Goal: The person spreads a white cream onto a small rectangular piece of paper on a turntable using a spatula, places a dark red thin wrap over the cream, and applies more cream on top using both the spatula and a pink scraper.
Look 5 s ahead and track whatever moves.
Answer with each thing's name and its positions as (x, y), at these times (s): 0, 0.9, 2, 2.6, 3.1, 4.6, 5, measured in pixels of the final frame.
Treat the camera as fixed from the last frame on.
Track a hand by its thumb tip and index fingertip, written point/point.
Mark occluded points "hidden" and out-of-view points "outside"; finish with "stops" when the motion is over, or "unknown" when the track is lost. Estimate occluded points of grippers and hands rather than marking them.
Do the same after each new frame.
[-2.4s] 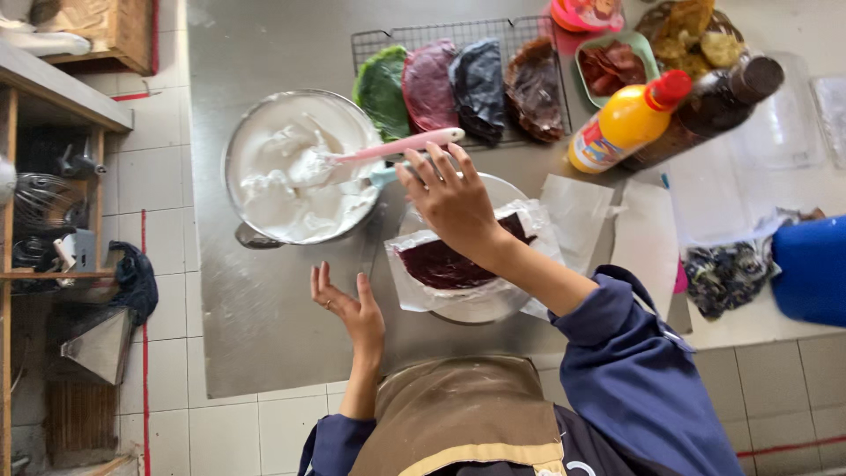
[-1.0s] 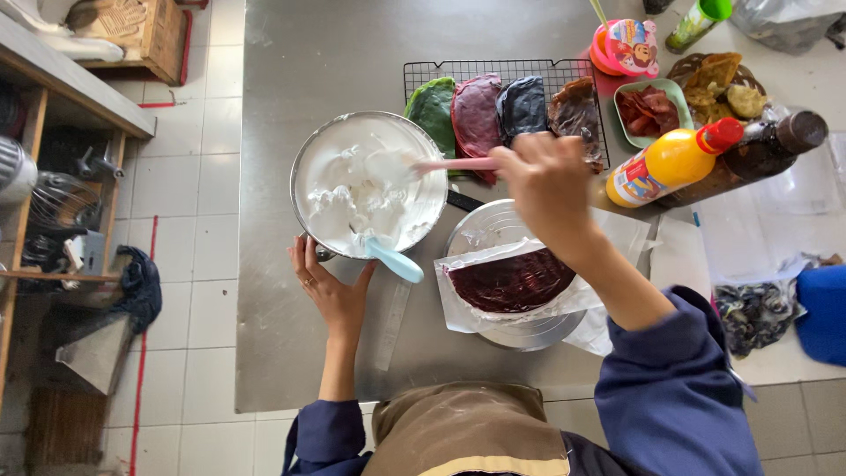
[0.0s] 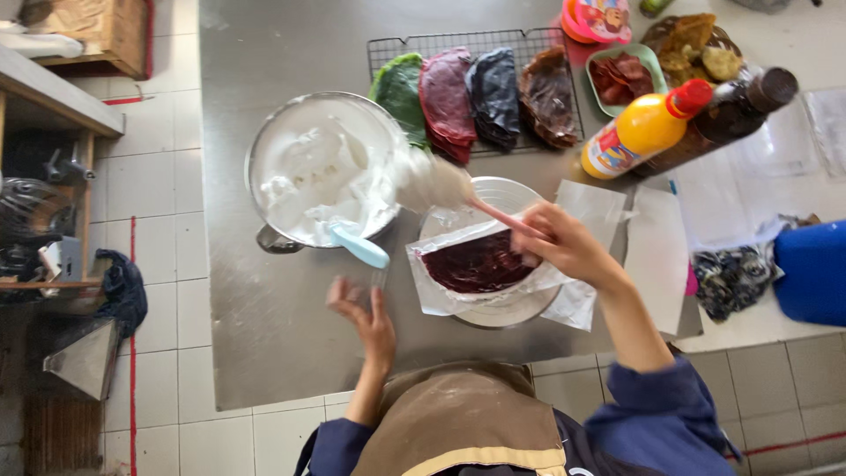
pink silicone spatula: (478, 206) (560, 188) (405, 147) stops
blue-handled offset spatula: (344, 237) (344, 237) (440, 213) (532, 290) (512, 300) (536, 272) (541, 259)
half-round crepe cake on plastic sheet: (478, 263) (488, 256) (475, 261) (493, 255) stops
left hand: (377, 289)/(339, 279) (437, 303)/(428, 285) (446, 314)/(431, 289) (449, 317)/(431, 291) (445, 317)/(440, 299) stops
right hand: (524, 239)/(524, 230) (614, 230)/(615, 209) (494, 238)/(461, 227) (551, 308)/(550, 288) (531, 317)/(529, 300) (556, 289)/(555, 281) (567, 271)/(569, 263)

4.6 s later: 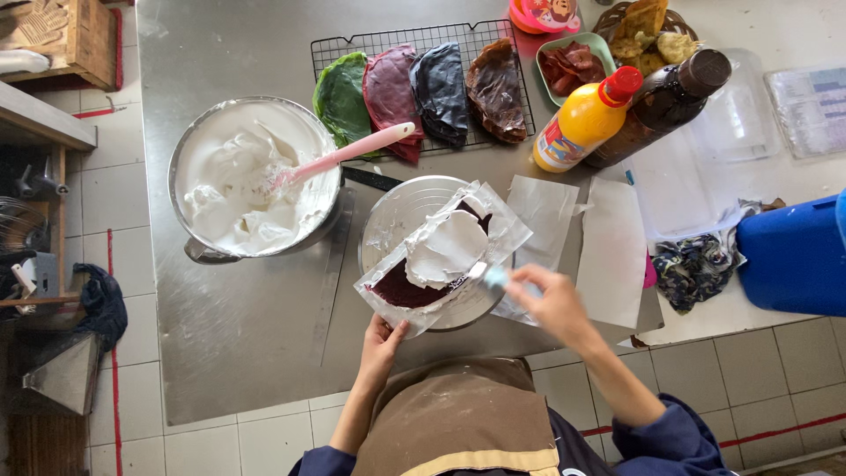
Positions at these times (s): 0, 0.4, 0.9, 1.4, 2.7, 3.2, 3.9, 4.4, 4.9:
blue-handled offset spatula: (488, 272) (491, 260) (488, 271) (476, 285) (485, 284) (463, 294) (469, 294) (454, 308) (461, 319)
left hand: (405, 321)/(402, 306) (406, 321)/(401, 301) (406, 320)/(394, 294) (415, 322)/(405, 300) (410, 321)/(406, 302) (416, 324)/(419, 316) (416, 326)/(414, 312) stops
right hand: (511, 289)/(510, 281) (519, 270)/(522, 262) (509, 283)/(511, 274) (493, 304)/(496, 293) (500, 304)/(505, 293) (475, 321)/(476, 304) (483, 314)/(483, 304) (470, 323)/(471, 308) (482, 329)/(483, 315)

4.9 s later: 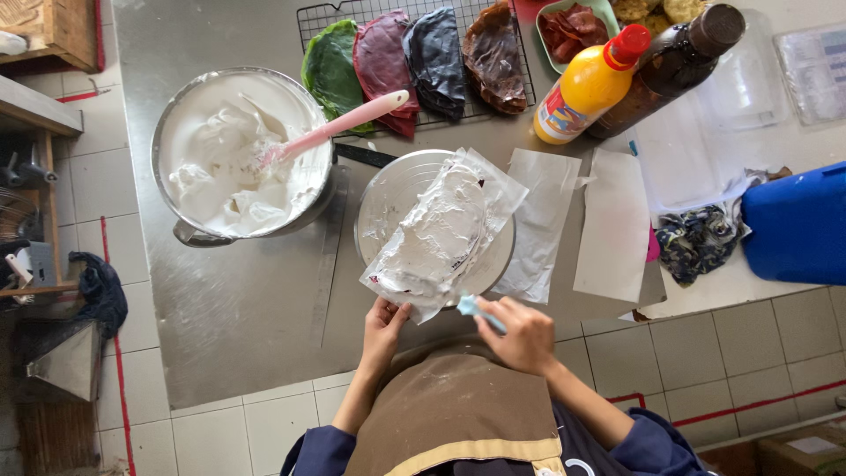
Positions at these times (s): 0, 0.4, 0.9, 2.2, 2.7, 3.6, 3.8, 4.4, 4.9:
blue-handled offset spatula: (459, 303) (475, 228) (468, 263) (494, 243) (494, 217) (493, 268) (473, 285) (483, 277) (483, 282)
left hand: (407, 306)/(407, 294) (402, 300)/(402, 286) (397, 300)/(394, 279) stops
right hand: (481, 313)/(481, 299) (500, 240)/(503, 229) (487, 276)/(485, 265) (506, 264)/(508, 255) (513, 233)/(521, 226) (514, 284)/(517, 276) (491, 305)/(493, 295) (503, 292)/(508, 282) (502, 296)/(507, 287)

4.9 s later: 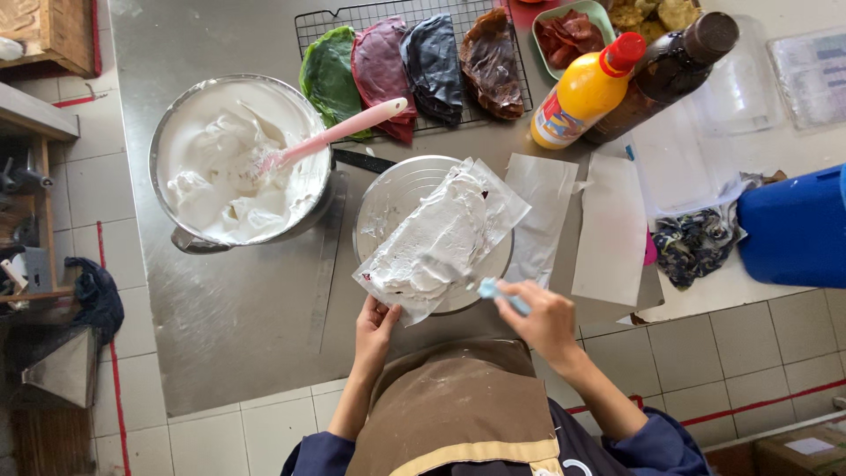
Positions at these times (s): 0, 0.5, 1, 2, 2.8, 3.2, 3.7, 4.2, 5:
blue-handled offset spatula: (478, 284) (498, 247) (481, 250) (469, 253) (431, 293) (444, 286) (487, 231) (473, 243) (481, 231)
right hand: (498, 298)/(503, 288) (518, 267)/(523, 255) (504, 265)/(508, 254) (482, 270)/(488, 259) (452, 306)/(454, 293) (463, 306)/(460, 287) (499, 253)/(505, 243) (492, 254)/(498, 248) (495, 244)/(501, 238)

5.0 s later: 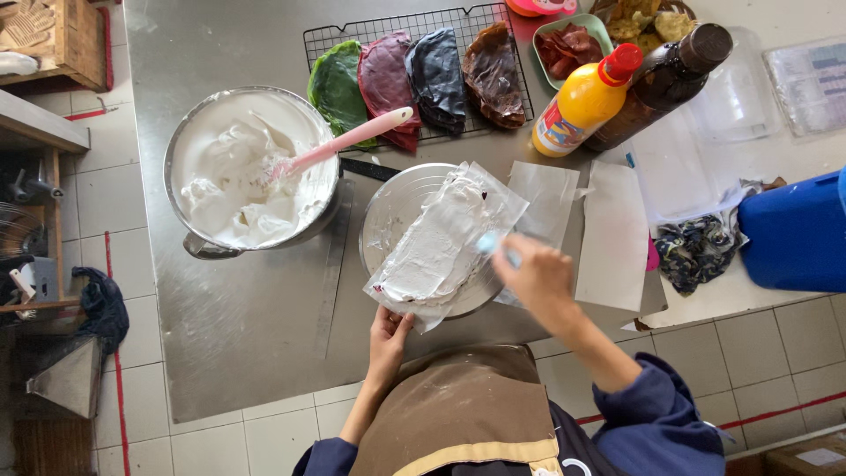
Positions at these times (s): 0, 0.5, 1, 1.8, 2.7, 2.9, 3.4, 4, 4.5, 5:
blue-handled offset spatula: (482, 241) (502, 219) (464, 278) (462, 314) (317, 208) (315, 216) stops
half-round crepe cake on plastic sheet: (443, 243) (443, 245) (444, 246) (444, 247) (431, 260) stops
left hand: (410, 316)/(404, 295) (409, 317)/(402, 296) (409, 317)/(403, 296) (405, 317)/(401, 297) (370, 304)/(376, 286) (360, 299)/(371, 286) (351, 293)/(364, 281) (340, 290)/(358, 278) (326, 275)/(341, 261) (376, 195)/(384, 173)
right hand: (496, 253)/(502, 247) (515, 234)/(525, 225) (483, 291)/(485, 280) (488, 326)/(486, 313) (335, 202)/(333, 196) (413, 150)/(414, 167) (403, 132)/(404, 127) (402, 126)/(402, 124) (404, 115)/(394, 105) (401, 122)/(395, 112)

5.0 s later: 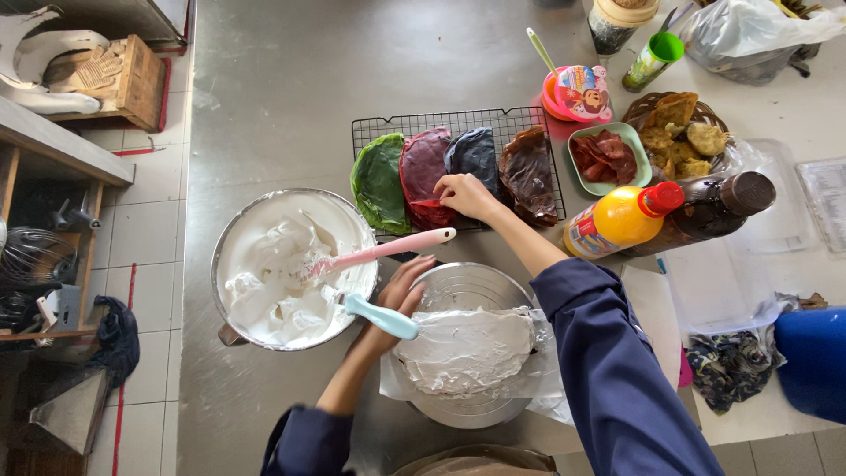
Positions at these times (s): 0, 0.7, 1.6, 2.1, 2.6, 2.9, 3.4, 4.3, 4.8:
thin red half-round crepe: (426, 168) (426, 161) (417, 144) (439, 87) (476, 193) (510, 307) (471, 386) (485, 383) (477, 381)
left hand: (419, 286)/(428, 262) (442, 232)/(436, 210) (448, 227)/(434, 208) (449, 232)/(436, 212) (491, 260)/(449, 207) (499, 318)/(488, 271) (457, 351)/(459, 340) (456, 350)/(475, 350) (450, 351)/(470, 348)
right hand: (443, 201)/(439, 191) (442, 170)/(437, 165) (421, 145)/(419, 133) (460, 74)/(457, 73) (490, 173)/(486, 169) (525, 282)/(518, 275) (528, 353)/(520, 340) (492, 390)/(496, 377) (481, 391)/(484, 379)

